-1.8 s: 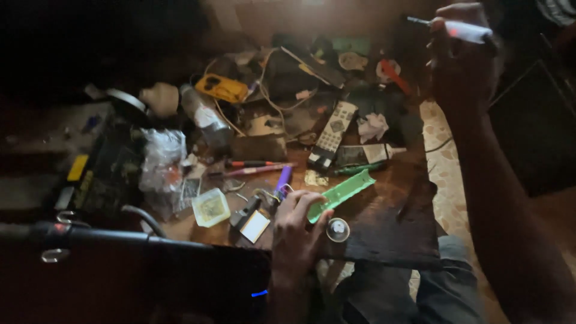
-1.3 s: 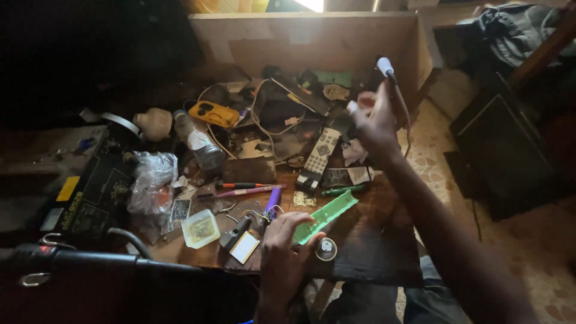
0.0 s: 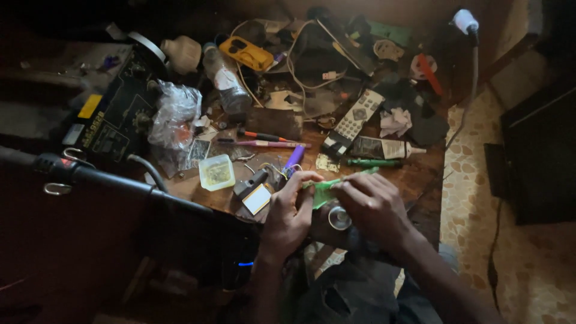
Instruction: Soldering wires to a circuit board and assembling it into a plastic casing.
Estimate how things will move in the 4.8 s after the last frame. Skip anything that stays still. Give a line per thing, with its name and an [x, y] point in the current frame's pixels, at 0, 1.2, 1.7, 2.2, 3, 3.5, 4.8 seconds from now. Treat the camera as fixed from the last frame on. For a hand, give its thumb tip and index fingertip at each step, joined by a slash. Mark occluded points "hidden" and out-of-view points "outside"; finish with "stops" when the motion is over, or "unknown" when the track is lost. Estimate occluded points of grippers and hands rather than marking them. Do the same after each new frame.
green plastic flashlight casing half: [335, 188] [328, 193] [328, 195] [332, 193] [342, 170] [351, 172] [352, 173]
left hand: [310, 189]/[322, 182] [314, 190]/[327, 186] [316, 191]/[329, 185] [308, 191]/[326, 186] [305, 184]/[319, 195] [329, 197]/[322, 207] [345, 203]/[342, 191]
right hand: [338, 186]/[338, 191] [338, 192]/[337, 190] [338, 192]/[341, 194] [341, 200]/[342, 185] [346, 187]/[354, 182] [340, 191]/[350, 177] [339, 195]/[353, 192]

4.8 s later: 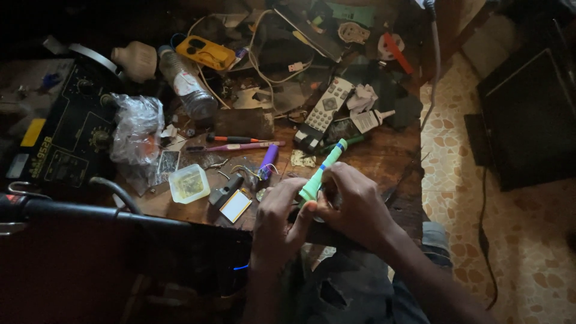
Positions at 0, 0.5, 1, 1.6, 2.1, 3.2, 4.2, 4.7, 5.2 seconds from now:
green plastic flashlight casing half: [323, 170] [318, 183] [318, 182] [318, 169] [315, 169] [316, 169] [317, 163] [328, 169] [338, 173]
left hand: [315, 204]/[314, 190] [320, 208]/[314, 187] [327, 219]/[313, 186] [310, 196]/[308, 174] [304, 194]/[305, 172] [306, 196]/[307, 172] [302, 193]/[299, 171] [332, 204]/[331, 203] [338, 229]/[342, 235]
right hand: [314, 193]/[328, 189] [326, 192]/[326, 182] [327, 197]/[330, 190] [332, 194]/[326, 179] [334, 188]/[319, 173] [324, 192]/[311, 181] [336, 191]/[332, 177] [339, 170]/[335, 183] [345, 184]/[351, 179]

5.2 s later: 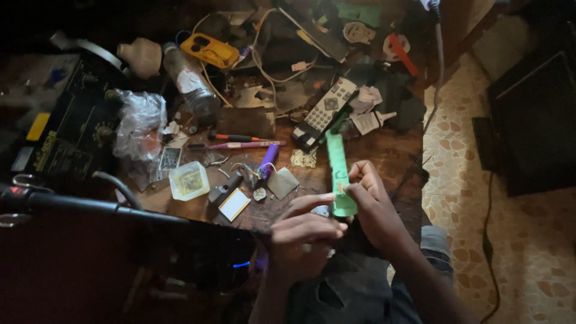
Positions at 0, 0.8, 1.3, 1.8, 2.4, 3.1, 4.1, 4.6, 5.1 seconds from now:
green plastic flashlight casing half: [339, 175] [341, 168] [329, 169] [302, 165] [287, 162] [316, 171] [320, 175] stops
black tweezers: [405, 179] [405, 179] [405, 179] [405, 179] [405, 179] [456, 173] [363, 177] [376, 179] [362, 199]
small blue switch slider: [345, 190] [353, 185] [353, 186] [353, 187] [329, 187] stops
left hand: [335, 232]/[340, 238] [281, 183]/[279, 183] [318, 204]/[317, 180] [296, 195]/[307, 187] [278, 190]/[287, 183] [328, 204]/[302, 172] [324, 203]/[308, 176] [324, 203]/[310, 175] [319, 203]/[311, 175]
right hand: [346, 186]/[352, 181] [342, 187]/[347, 178] [332, 197]/[335, 187] [335, 179]/[336, 169] [423, 189]/[412, 159] [445, 169]/[455, 165] [353, 179]/[352, 177] [368, 179]/[366, 179] [353, 202]/[340, 195]

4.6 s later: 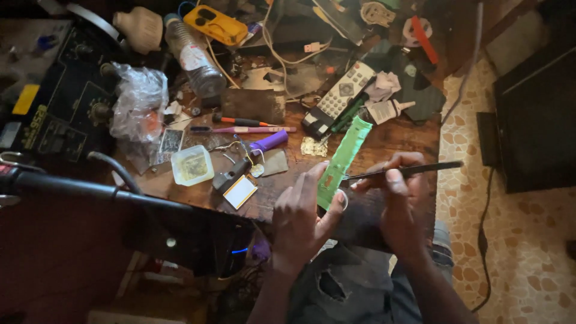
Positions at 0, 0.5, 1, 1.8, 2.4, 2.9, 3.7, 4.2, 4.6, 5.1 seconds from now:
green plastic flashlight casing half: [343, 163] [342, 165] [337, 162] [330, 159] [320, 153] [314, 151] [330, 161] [339, 171] stops
black tweezers: [405, 170] [389, 191] [375, 208] [367, 209] [332, 215] [330, 215] [398, 198] [376, 159] [368, 167] [364, 176]
left hand: [341, 194]/[327, 163] [336, 194]/[329, 164] [334, 194]/[324, 162] [335, 196]/[315, 154] [307, 197]/[303, 151] [304, 197]/[298, 149] [336, 196]/[318, 165] [341, 197]/[319, 184] [336, 194]/[322, 182] [336, 193]/[322, 182]
right hand: [391, 170]/[387, 170] [375, 194]/[360, 186] [363, 199]/[357, 190] [352, 198]/[343, 196] [325, 214]/[322, 205] [315, 220]/[319, 203] [372, 199]/[369, 190] [352, 183]/[353, 172] [350, 182]/[349, 174] [347, 185]/[345, 179]

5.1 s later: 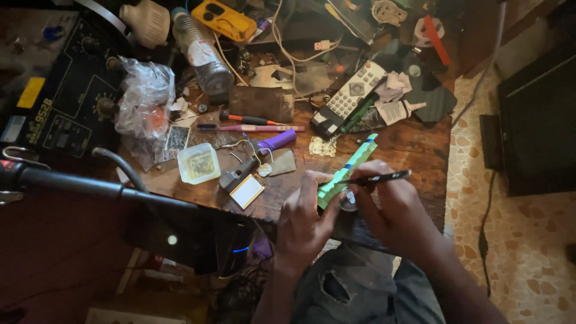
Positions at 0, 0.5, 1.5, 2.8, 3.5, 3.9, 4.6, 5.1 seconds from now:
black tweezers: [376, 178] [360, 163] [365, 159] [363, 160] [382, 159] [370, 166] [373, 165] [363, 151]
right hand: [357, 186]/[355, 180] [347, 183]/[346, 182] [348, 176]/[346, 180] [348, 176]/[345, 174] [360, 171]/[355, 170] [351, 177]/[350, 182] [353, 174]/[349, 181] [350, 164]/[349, 173]

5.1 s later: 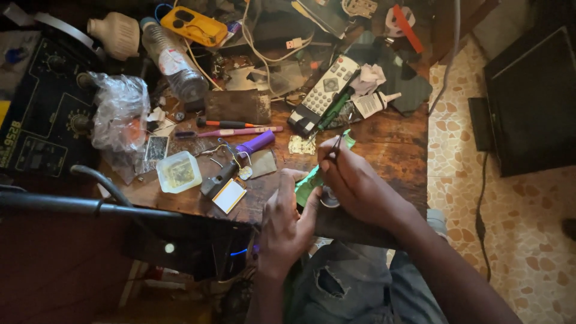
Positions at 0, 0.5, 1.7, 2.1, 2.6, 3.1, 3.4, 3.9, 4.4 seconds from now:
black tweezers: [336, 148] [343, 157] [334, 155] [351, 148] [390, 145] [359, 204] [341, 204] [346, 207] [381, 188]
left hand: [318, 191]/[306, 183] [314, 187]/[306, 182] [318, 190]/[312, 180] [307, 187]/[306, 184] [295, 186]/[303, 180] [293, 185]/[306, 168] [304, 187]/[311, 163] [305, 190]/[312, 164] [292, 188]/[300, 165]
right hand: [324, 162]/[325, 170] [326, 170]/[326, 178] [330, 158]/[328, 166] [341, 156]/[339, 155] [353, 154]/[349, 159] [318, 183]/[332, 182] [314, 182]/[327, 177] [318, 184]/[323, 177] [341, 170]/[343, 167]

